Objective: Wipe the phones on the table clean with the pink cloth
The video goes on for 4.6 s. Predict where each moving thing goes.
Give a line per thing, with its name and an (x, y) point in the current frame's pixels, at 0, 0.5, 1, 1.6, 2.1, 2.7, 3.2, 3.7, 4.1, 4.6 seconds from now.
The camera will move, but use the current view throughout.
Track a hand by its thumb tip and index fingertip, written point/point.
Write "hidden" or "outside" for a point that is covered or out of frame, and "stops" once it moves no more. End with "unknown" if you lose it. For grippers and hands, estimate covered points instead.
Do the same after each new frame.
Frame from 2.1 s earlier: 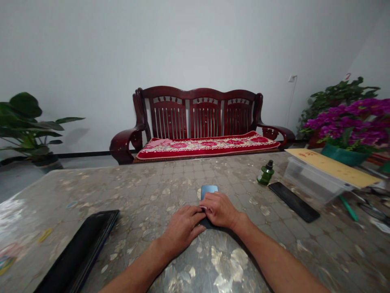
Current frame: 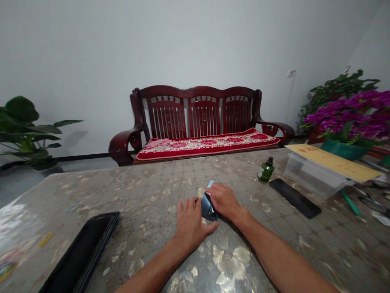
small pink cloth: (208, 194) (207, 196) (203, 201) (196, 203) (194, 204) (198, 202) (204, 199) (211, 196) stops
left hand: (214, 222)/(205, 203) (211, 215)/(203, 199) (194, 222)/(201, 204) (193, 222)/(193, 204) (193, 220)/(193, 202) (193, 218)/(194, 201) (194, 219)/(194, 201) (193, 218)/(194, 201) stops
right hand: (211, 193)/(208, 197) (210, 195)/(204, 195) (205, 201)/(202, 202) (199, 203)/(194, 205) (196, 204)/(192, 206) (201, 201)/(198, 203) (206, 199)/(203, 201) (214, 196)/(210, 197) stops

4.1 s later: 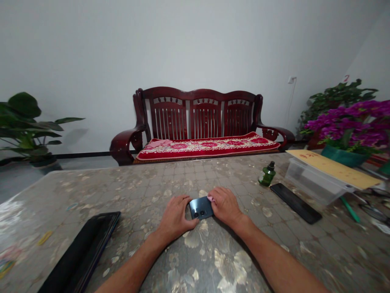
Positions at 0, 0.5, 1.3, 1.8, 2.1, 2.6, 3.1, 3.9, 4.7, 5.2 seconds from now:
small pink cloth: (210, 199) (211, 197) (213, 197) (211, 197) (213, 196) (211, 198) (203, 209) (198, 219) (203, 212) (197, 207)
right hand: (214, 199)/(210, 200) (215, 198)/(211, 199) (218, 199)/(212, 199) (217, 200)/(210, 199) (217, 198)/(211, 198) (215, 200)/(210, 200) (208, 210)/(201, 210) (204, 218)/(198, 220) (206, 213)/(202, 214) (199, 206)/(195, 208)

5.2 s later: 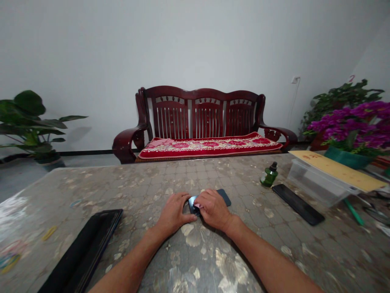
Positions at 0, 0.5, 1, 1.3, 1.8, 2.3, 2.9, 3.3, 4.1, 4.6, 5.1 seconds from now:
small pink cloth: (198, 206) (201, 215) (207, 211) (212, 207) (209, 209) (214, 206) (218, 194) (219, 196) (213, 198) (211, 202) (209, 203)
right hand: (201, 205)/(196, 207) (204, 217)/(199, 217) (211, 212)/(207, 211) (214, 208)/(212, 208) (212, 211)/(209, 211) (217, 206)/(213, 206) (221, 195)/(217, 195) (222, 196)/(218, 197) (217, 199)/(212, 199) (214, 203)/(209, 203) (212, 204)/(207, 204)

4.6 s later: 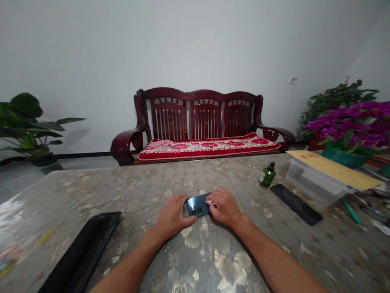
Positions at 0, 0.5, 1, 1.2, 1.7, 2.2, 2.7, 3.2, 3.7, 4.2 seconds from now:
small pink cloth: (210, 203) (208, 204) (206, 206) (207, 204) (206, 203) (203, 203) (201, 207) (199, 209) (198, 208) (195, 209)
right hand: (213, 203)/(208, 204) (211, 205)/(206, 205) (210, 207)/(205, 207) (210, 206)/(205, 206) (208, 204)/(204, 205) (206, 204)/(200, 205) (204, 207)/(198, 208) (203, 208)/(197, 210) (200, 207)/(196, 209) (197, 208)/(193, 210)

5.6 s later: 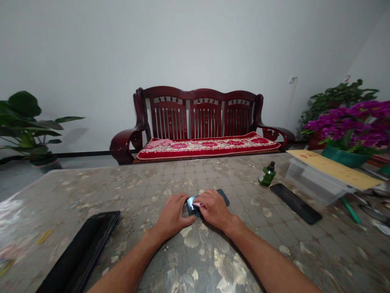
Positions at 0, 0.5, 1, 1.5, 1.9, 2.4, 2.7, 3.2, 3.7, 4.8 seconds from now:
small pink cloth: (197, 204) (200, 201) (203, 199) (205, 198) (208, 194) (211, 193) (210, 196) (217, 193) (213, 200) (207, 200)
right hand: (198, 203)/(195, 205) (202, 201)/(198, 202) (205, 199)/(201, 201) (206, 198)/(203, 199) (210, 194)/(207, 196) (213, 194)/(210, 195) (214, 195)/(209, 197) (219, 194)/(217, 195) (215, 201)/(213, 202) (210, 200)/(207, 202)

